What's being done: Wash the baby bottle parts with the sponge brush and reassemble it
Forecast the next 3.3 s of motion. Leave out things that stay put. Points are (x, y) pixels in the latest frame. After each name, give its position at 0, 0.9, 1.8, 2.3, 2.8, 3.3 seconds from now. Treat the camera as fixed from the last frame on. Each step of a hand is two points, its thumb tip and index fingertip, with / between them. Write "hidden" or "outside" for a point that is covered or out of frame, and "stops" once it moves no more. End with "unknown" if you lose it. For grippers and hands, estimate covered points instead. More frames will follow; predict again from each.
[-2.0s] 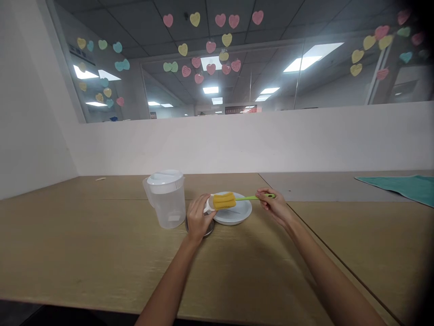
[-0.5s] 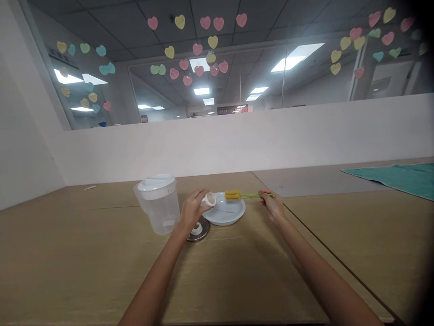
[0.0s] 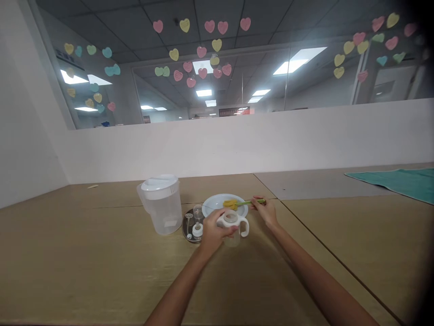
yellow sponge brush with green handle: (241, 203) (220, 207) stops
thin wire straw brush: hidden hidden (224, 182) (231, 173) (213, 188) (209, 195)
clear bottle nipple with straw: (189, 223) hidden (195, 207) (212, 211) stops
left hand: (237, 226)/(230, 209) (197, 210)/(199, 211) (192, 212)/(194, 213) (214, 213)/(217, 209) stops
right hand: (252, 198)/(254, 197) (220, 200)/(218, 201) (223, 182)/(224, 189) (228, 177)/(227, 185) (213, 192)/(214, 201) (211, 197)/(216, 207)

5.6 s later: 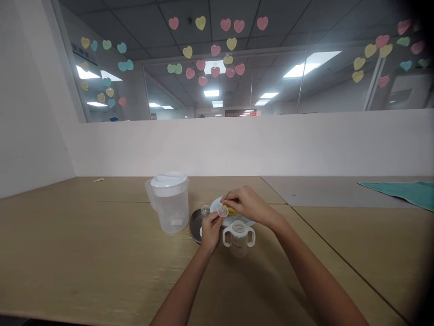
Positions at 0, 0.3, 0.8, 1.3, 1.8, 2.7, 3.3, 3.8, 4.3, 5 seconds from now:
thin wire straw brush: hidden (229, 195) (232, 194) (228, 197) (221, 203) (227, 199) (232, 195) (240, 192) hidden hidden
clear bottle nipple with straw: (222, 211) (222, 211) (223, 211) (223, 213) (220, 214) (217, 211) (225, 211) (227, 213) (230, 219) (219, 206)
left hand: (225, 215)/(228, 215) (225, 215)/(227, 215) (225, 215)/(227, 212) (225, 216)/(228, 214) (224, 215)/(228, 217) (222, 212)/(224, 213) (226, 216)/(227, 213) (226, 217)/(228, 214) (229, 221)/(231, 220) (220, 213)/(212, 207)

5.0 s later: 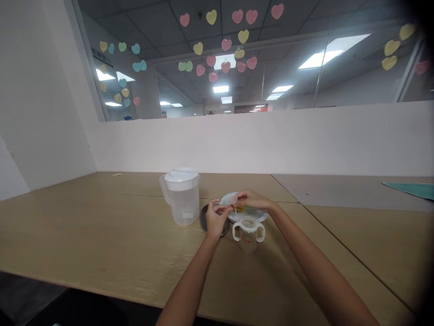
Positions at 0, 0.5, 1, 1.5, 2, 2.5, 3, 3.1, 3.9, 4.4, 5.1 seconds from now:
clear bottle nipple with straw: (229, 201) (235, 196) (242, 189) (239, 193) (244, 209) (241, 212) (230, 210) (230, 205) (228, 208) stops
white bottle collar ring: (215, 224) (215, 224) (217, 220) (218, 216) (219, 211) (223, 207) (231, 209) (232, 205) (231, 208) stops
left hand: (230, 207)/(222, 201) (214, 205)/(215, 204) (218, 217)/(221, 208) (212, 209)/(213, 201) (211, 206)/(212, 200) (215, 206)/(215, 199) (222, 209)/(221, 200) (227, 211)/(222, 197) (225, 213)/(224, 202) (226, 214)/(225, 207) (224, 212)/(225, 211)
right hand: (234, 206)/(232, 207) (245, 218)/(243, 219) (240, 190)/(239, 193) (237, 196)/(237, 199) (249, 217)/(247, 213) (238, 220)/(234, 207) (227, 218)/(220, 207) (229, 215)/(221, 204) stops

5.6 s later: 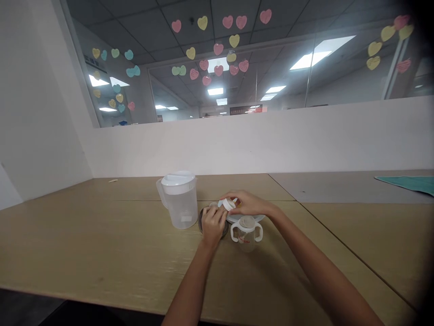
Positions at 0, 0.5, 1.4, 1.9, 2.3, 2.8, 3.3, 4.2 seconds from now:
clear bottle nipple with straw: (224, 205) (226, 206) (230, 210) (235, 212) (233, 210) (227, 208) (229, 209) (243, 189)
white bottle collar ring: (228, 205) (232, 205) (232, 209) (236, 212) (234, 210) (227, 207) (230, 209) (248, 195)
left hand: (225, 211)/(226, 207) (229, 216)/(231, 209) (230, 214)/(230, 211) (230, 218)/(235, 216) (228, 217)/(231, 213) (223, 211)/(225, 216) (225, 214)/(227, 216) (228, 212)/(233, 208)
right hand: (230, 213)/(219, 201) (237, 210)/(222, 200) (232, 221)/(222, 207) (238, 223)/(225, 210) (235, 221)/(225, 209) (227, 214)/(222, 206) (230, 217)/(222, 211) (247, 200)/(246, 193)

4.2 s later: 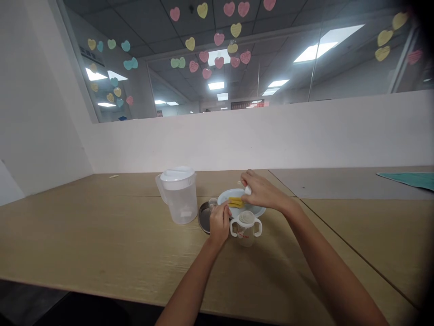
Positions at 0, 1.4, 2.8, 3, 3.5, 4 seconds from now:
clear bottle nipple with straw: (242, 185) (247, 203) (245, 212) (245, 212) (245, 209) (247, 213)
white bottle collar ring: (247, 190) (244, 210) (246, 218) stops
left hand: (227, 208)/(232, 203) (245, 221)/(242, 214) (255, 230)/(241, 205) (255, 230)/(241, 208) stops
right hand: (246, 195)/(245, 189) (247, 200)/(250, 200) (244, 208)/(239, 205) (240, 202)/(240, 208) (243, 200)/(247, 202) (240, 208)/(235, 202)

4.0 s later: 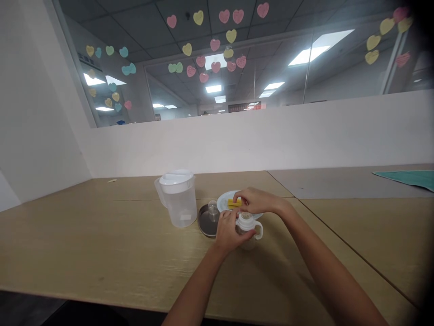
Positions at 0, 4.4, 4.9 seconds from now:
clear bottle nipple with straw: (246, 215) (271, 209) hidden
clear dome bottle cap: (212, 207) (214, 201) (227, 199)
left hand: (255, 232)/(244, 211) (218, 206)/(213, 197) (225, 211)/(217, 204)
right hand: (240, 210)/(235, 205) (254, 197)/(252, 141) (230, 204)/(217, 186)

